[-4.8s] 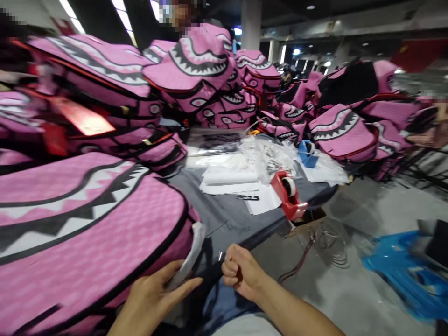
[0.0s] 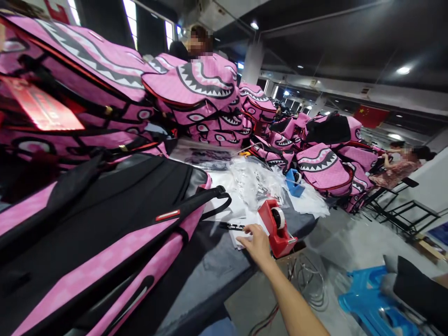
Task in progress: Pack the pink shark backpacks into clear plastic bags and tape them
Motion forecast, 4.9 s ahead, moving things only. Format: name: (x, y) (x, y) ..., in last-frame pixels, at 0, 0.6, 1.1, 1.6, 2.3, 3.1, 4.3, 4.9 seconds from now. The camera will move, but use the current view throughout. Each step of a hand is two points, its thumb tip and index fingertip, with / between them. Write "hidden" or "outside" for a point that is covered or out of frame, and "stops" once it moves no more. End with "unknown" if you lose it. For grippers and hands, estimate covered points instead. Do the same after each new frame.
white tissue paper sheet: (245, 233) (243, 234) (219, 286) outside outside outside outside outside
right hand: (235, 237)/(240, 234) (246, 227)/(246, 230) (201, 317)/(211, 305) outside/(181, 326) outside outside outside outside

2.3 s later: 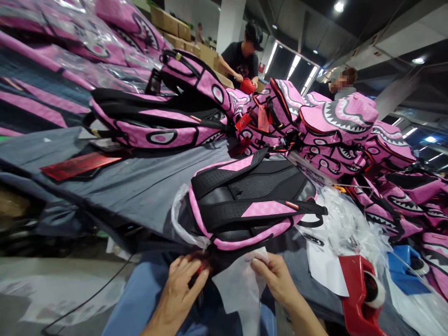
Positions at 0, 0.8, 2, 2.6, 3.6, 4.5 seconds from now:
white tissue paper sheet: (239, 285) (219, 291) (200, 290) (194, 263) (194, 288) (210, 270)
left hand: (207, 267)/(207, 271) (212, 280)/(225, 272) (212, 245)/(213, 247) (197, 251)/(206, 255) (203, 251)/(207, 254) (216, 263)/(221, 256)
right hand: (252, 260)/(248, 273) (213, 257)/(217, 266) (212, 245)/(213, 258) (205, 266)/(202, 245) (206, 254)/(206, 255) (219, 259)/(213, 261)

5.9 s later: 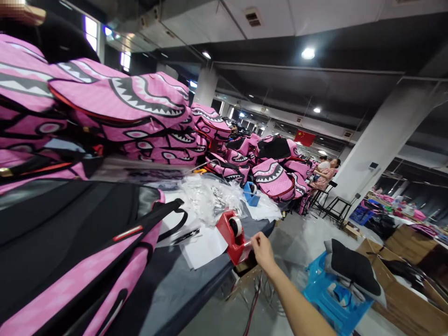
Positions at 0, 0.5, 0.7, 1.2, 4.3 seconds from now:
pink shark backpack: (77, 257) (77, 257) (77, 257) (77, 257) outside
strip of clear tape: (247, 245) outside outside hidden hidden
right hand: (249, 236)/(253, 242) outside outside outside unknown

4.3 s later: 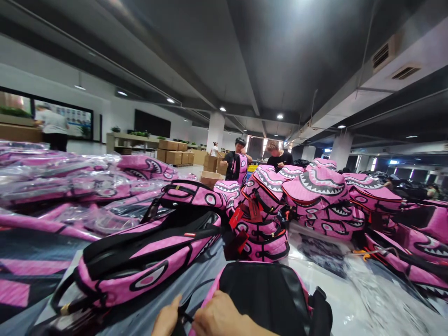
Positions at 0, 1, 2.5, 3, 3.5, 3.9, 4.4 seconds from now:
pink shark backpack: (259, 301) outside (260, 331) outside outside outside outside
left hand: (185, 284)/(179, 313) (251, 263)/(241, 270) outside unknown

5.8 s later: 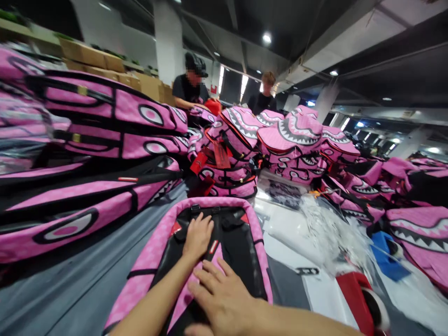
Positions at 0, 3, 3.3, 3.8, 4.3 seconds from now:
pink shark backpack: (199, 266) (202, 251) stops
clear plastic bag: hidden (270, 193) (244, 223) (249, 244) (262, 233)
left hand: (210, 223)/(214, 219) (222, 260)/(218, 238) (224, 256)/(229, 246) (211, 264)/(202, 252) (217, 239)/(228, 229)
right hand: (200, 295)/(197, 263) (273, 196)/(273, 204) (242, 241)/(244, 250) (256, 216)/(256, 229) (298, 242)/(295, 243)

